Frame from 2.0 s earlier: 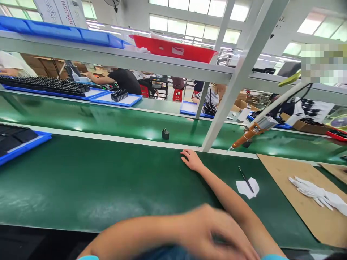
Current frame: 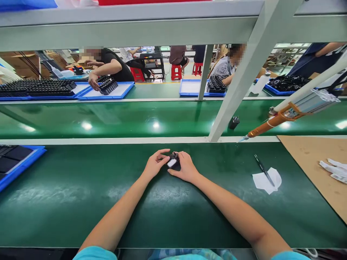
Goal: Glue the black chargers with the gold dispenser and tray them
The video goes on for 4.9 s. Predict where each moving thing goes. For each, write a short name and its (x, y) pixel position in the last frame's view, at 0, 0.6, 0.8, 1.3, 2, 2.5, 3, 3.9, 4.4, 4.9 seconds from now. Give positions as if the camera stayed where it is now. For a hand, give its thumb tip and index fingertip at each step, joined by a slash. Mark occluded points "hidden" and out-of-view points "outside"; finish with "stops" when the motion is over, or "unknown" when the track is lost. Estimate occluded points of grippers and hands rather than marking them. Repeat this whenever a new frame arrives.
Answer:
black charger: (173, 162) (173, 161) (175, 162) (176, 163) (174, 165) (174, 166) (179, 169) (172, 163) stops
gold glue dispenser: (285, 116) (285, 116) (285, 116) (257, 141) (241, 135) (239, 136) (239, 139) (239, 135) (240, 133) (239, 132)
left hand: (169, 158)/(170, 152) (176, 165)/(174, 156) (178, 167)/(176, 156) (178, 168)/(176, 159) (176, 170)/(176, 158) (177, 170)/(176, 158) (183, 173)/(182, 162) (175, 169)/(174, 160) (173, 163)/(178, 158) (176, 164)/(176, 159)
right hand: (169, 171)/(172, 155) (304, 140)/(332, 130) (278, 130)/(283, 120) (219, 140)/(219, 134) (213, 140)/(210, 138) (212, 142)/(210, 136) (206, 147)/(206, 139) (237, 149)/(208, 135) (231, 145)/(212, 132) (230, 145)/(213, 133)

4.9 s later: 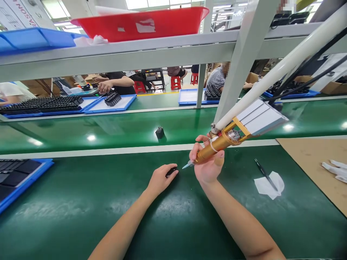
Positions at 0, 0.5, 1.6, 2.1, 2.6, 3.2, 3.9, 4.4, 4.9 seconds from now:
black charger: (171, 171) (172, 173) (158, 169) (131, 157) (133, 163) (133, 163) (135, 162) (138, 161) (146, 175)
black charger: (160, 133) (160, 133) (160, 133) (160, 133) (160, 133) (125, 132) (164, 165) stops
gold glue dispenser: (228, 138) (228, 137) (231, 135) (228, 137) (228, 133) (221, 141) (230, 135) stops
left hand: (177, 171)/(177, 166) (177, 172)/(178, 168) (152, 160)/(160, 154) (138, 155)/(131, 147) (128, 143)/(114, 136) (133, 136)/(130, 131) (140, 161)/(132, 154) (142, 163)/(136, 158) (152, 180)/(148, 172)
right hand: (222, 150)/(207, 140) (223, 148)/(208, 139) (208, 144)/(210, 136) stops

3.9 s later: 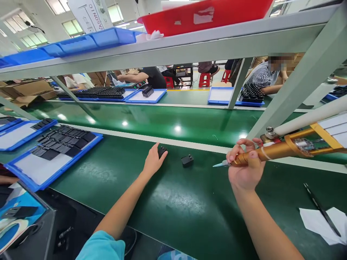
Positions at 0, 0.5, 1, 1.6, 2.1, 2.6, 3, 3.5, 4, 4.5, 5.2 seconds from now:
black charger: (162, 152) (164, 151) (170, 166) (175, 180) (178, 193) (174, 172) (157, 158) stops
black charger: (187, 160) (187, 160) (187, 160) (187, 160) (187, 160) (187, 160) (187, 160) (186, 165) (190, 170) (195, 174) (196, 174)
gold glue dispenser: (287, 147) (288, 147) (288, 148) (287, 148) (288, 149) (289, 148) (289, 147) (288, 146) (287, 148) (283, 152) (286, 156)
left hand: (166, 152)/(160, 143) (167, 154)/(162, 148) (175, 172)/(172, 164) (169, 171)/(176, 169) (168, 184)/(182, 178) (174, 173)/(173, 164) (164, 157)/(155, 144) (188, 165)/(190, 161) (193, 178)/(194, 163) (200, 179)/(198, 167) (200, 179)/(199, 167)
right hand: (251, 151)/(253, 141) (253, 150)/(254, 141) (251, 151)/(254, 141) (250, 150)/(255, 140) (251, 150)/(253, 146) (251, 149)/(249, 147) (251, 149)/(251, 147) (250, 149)/(253, 148) (240, 152)/(249, 148) (235, 155)/(241, 149) (238, 159)/(242, 151)

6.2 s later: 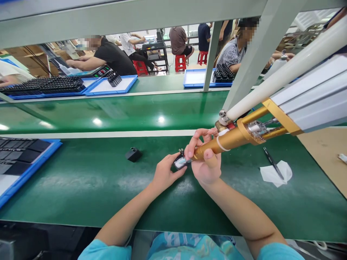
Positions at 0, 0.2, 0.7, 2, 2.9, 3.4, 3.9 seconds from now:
black charger: (133, 155) (133, 155) (133, 155) (133, 155) (133, 155) (132, 156) (136, 177)
black charger: (180, 162) (173, 160) (172, 157) (173, 159) (155, 153) (155, 159) (155, 169)
gold glue dispenser: (243, 134) (243, 129) (242, 126) (243, 124) stops
left hand: (184, 167)/(182, 155) (176, 165)/(177, 154) (175, 157)/(178, 149) (176, 159)/(176, 147) (160, 155)/(156, 148) (142, 157)/(140, 146) (130, 163)/(146, 152)
right hand: (205, 149)/(207, 134) (210, 145)/(209, 131) (211, 139)/(211, 128) (210, 139)/(213, 124) (212, 136)/(213, 122) stops

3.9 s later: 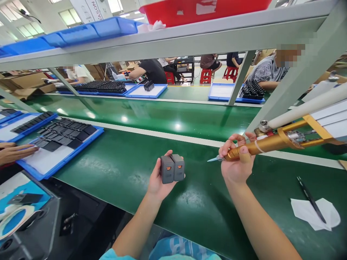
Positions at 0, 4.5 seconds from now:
gold glue dispenser: (282, 139) (322, 143)
left hand: (159, 157)/(172, 151) (188, 149)/(189, 141)
right hand: (243, 146)/(247, 135) (267, 156)/(289, 150)

